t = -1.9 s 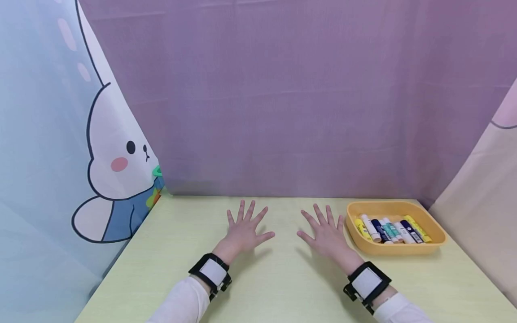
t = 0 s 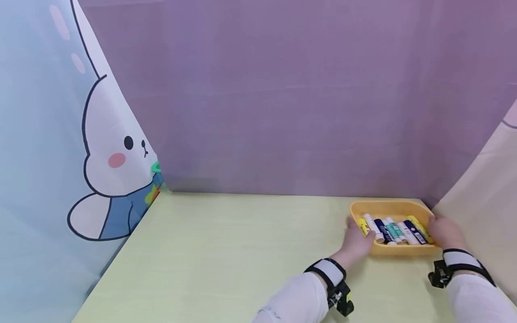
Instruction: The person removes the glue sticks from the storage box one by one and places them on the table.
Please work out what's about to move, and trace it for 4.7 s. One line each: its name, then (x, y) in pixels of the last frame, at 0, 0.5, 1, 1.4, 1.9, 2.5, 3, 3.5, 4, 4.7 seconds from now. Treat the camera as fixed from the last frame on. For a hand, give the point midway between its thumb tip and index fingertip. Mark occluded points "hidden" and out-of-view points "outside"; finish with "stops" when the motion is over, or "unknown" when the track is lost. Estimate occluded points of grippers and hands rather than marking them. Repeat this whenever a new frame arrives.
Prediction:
orange plastic storage box: (395, 229) (392, 227) (381, 231) (369, 232) (351, 234) (339, 237) stops
yellow glue stick: (364, 227) (362, 227) (352, 231) (339, 233) (323, 235) (311, 239) (306, 241) (305, 241) hidden hidden
white glue stick: (373, 227) (371, 227) (359, 229) (347, 230) (331, 233) (318, 235) (313, 237) (313, 238) hidden hidden
small teal and white glue stick: hidden hidden hidden (330, 229) (314, 232) (302, 235) (297, 238) (297, 238) hidden hidden
left hand: (360, 224) (355, 225) (343, 227) (329, 227) (311, 230) (299, 234) unknown

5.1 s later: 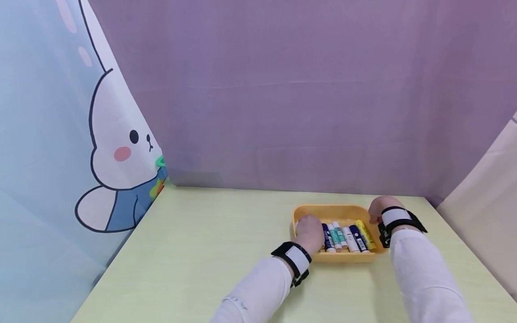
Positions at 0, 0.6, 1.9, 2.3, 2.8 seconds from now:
yellow glue stick: hidden hidden hidden (308, 231) (284, 208)
left hand: (313, 229) (313, 229) (316, 230) (309, 215) (287, 194)

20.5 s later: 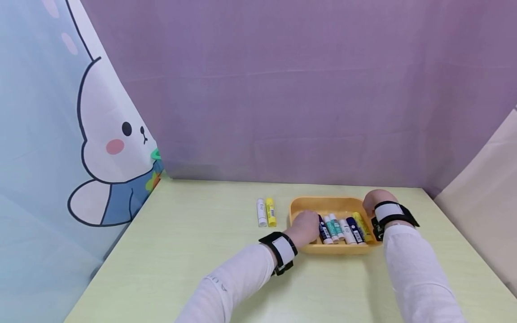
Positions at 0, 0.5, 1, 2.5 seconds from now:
small teal and white glue stick: hidden hidden (311, 215) (249, 198)
left hand: (314, 228) (316, 230) (313, 209) (249, 193)

